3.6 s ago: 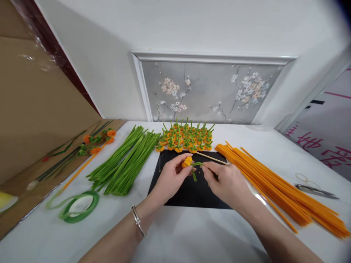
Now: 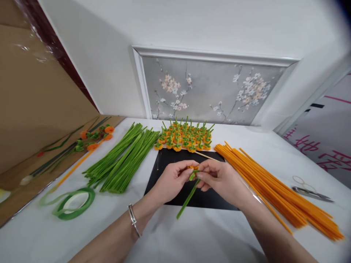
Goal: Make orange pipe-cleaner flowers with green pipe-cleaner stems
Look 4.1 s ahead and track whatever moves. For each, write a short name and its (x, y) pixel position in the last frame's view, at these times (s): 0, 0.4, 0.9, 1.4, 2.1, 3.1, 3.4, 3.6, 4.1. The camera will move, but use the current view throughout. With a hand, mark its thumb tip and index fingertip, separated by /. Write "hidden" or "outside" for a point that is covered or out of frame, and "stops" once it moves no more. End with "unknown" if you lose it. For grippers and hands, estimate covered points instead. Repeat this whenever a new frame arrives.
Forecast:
left hand: (196, 171)/(202, 167) (199, 171)/(207, 170) (195, 169)/(201, 163) (195, 173)/(204, 166) (198, 169)/(200, 169) (202, 182)/(200, 176) (200, 177)/(197, 171) (198, 170)/(196, 167) (200, 178)/(200, 167)
right hand: (197, 174)/(196, 175) (197, 170)/(195, 175) (200, 165)/(201, 176) (195, 173)/(200, 181) (203, 172)/(194, 172) (201, 174)/(197, 182) (200, 170)/(194, 170) (202, 167)/(198, 170) (198, 168)/(201, 170)

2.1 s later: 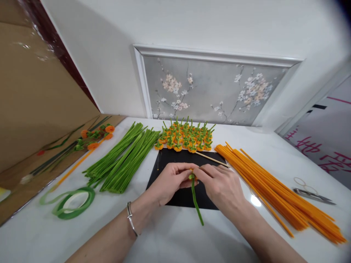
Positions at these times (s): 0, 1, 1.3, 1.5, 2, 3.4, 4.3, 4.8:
orange pipe-cleaner flower with green stem: (192, 176) (197, 179) (195, 175) (195, 172) (196, 176) (194, 168) (193, 169) (196, 169)
left hand: (199, 170)/(201, 170) (203, 183)/(200, 176) (200, 178)/(198, 172) (199, 171)/(197, 168) (201, 179)/(201, 167) (194, 167)/(196, 163) (196, 167)/(196, 164) (192, 170)/(199, 164)
right hand: (204, 172)/(195, 173) (201, 175)/(198, 183) (201, 171)/(195, 170) (203, 168)/(199, 170) (199, 168)/(202, 170) (197, 168)/(197, 170) (205, 166)/(199, 167) (197, 169)/(199, 179)

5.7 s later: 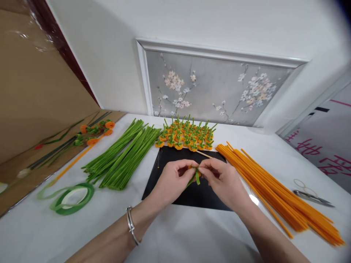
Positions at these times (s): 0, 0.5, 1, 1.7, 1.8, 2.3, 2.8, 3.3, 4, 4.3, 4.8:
orange pipe-cleaner flower with green stem: (196, 173) (195, 168) (196, 168) (197, 167) (196, 168) (193, 178) (198, 168) (195, 173) (196, 174) (197, 173) (196, 164)
left hand: (195, 170)/(200, 168) (194, 158)/(198, 162) (197, 168)/(197, 164) (196, 167)/(199, 163) (197, 167)/(199, 164) (201, 173)/(201, 171) (196, 169)/(200, 168) (199, 169)/(194, 173) (201, 169)/(196, 169) (201, 168)/(195, 168) (194, 161)/(192, 167)
right hand: (202, 168)/(200, 172) (206, 163)/(205, 171) (200, 174)/(200, 180) (196, 166)/(199, 171) (196, 168)/(197, 168) (201, 175)/(191, 177) (198, 167)/(202, 178) (205, 169)/(196, 171) (207, 168)/(197, 170) (208, 168)/(197, 167) (196, 169)/(202, 164)

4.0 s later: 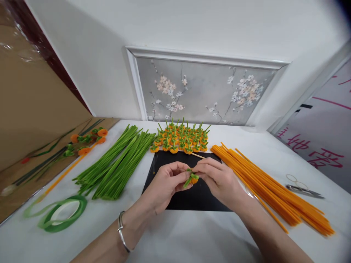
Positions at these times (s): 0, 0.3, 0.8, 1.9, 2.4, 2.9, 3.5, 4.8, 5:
orange pipe-cleaner flower with green stem: (191, 178) (192, 177) (191, 168) (192, 173) (191, 170) (190, 173) (191, 176) (191, 176) (191, 169)
left hand: (196, 173)/(191, 172) (196, 172)/(190, 172) (188, 165)/(187, 171) (190, 170)/(193, 168) (189, 168)/(193, 167) (191, 168)/(192, 167) (192, 170)/(194, 170) (190, 169)/(194, 169) (186, 171)/(194, 166)
right hand: (201, 172)/(192, 173) (203, 171)/(192, 171) (191, 173)/(197, 167) (192, 175)/(197, 180) (191, 169)/(192, 168) (197, 174)/(191, 179) (200, 173)/(198, 181) (199, 175)/(191, 178) (200, 163)/(199, 174)

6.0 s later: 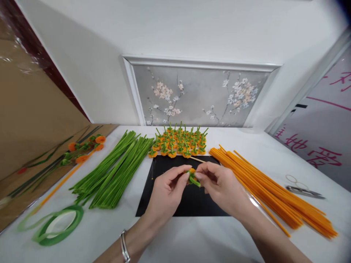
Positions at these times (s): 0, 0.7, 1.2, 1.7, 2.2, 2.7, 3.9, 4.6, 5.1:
left hand: (189, 175)/(193, 168) (185, 169)/(191, 167) (193, 181)/(192, 165) (190, 177)/(189, 165) (193, 179)/(193, 169) (187, 172)/(191, 167) stops
right hand: (197, 174)/(196, 179) (204, 165)/(197, 163) (196, 175)/(193, 170) (196, 177)/(195, 167) (193, 178)/(194, 173) (198, 174)/(197, 163) (193, 177)/(192, 175) (196, 176)/(192, 178) (196, 174)/(192, 169)

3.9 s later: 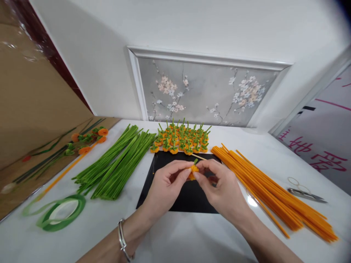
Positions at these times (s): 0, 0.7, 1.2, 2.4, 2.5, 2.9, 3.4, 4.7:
left hand: (190, 171)/(196, 166) (191, 173)/(197, 169) (189, 170)/(193, 171) (193, 173)/(192, 160) (193, 174)/(191, 159) (197, 179)/(193, 166) (197, 180)/(199, 169) (189, 178)/(198, 169)
right hand: (195, 173)/(194, 171) (198, 172)/(194, 174) (198, 170)/(194, 165) (205, 169)/(201, 168) (206, 169)/(200, 171) (205, 173)/(197, 175) (206, 172)/(198, 177) (198, 172)/(193, 175)

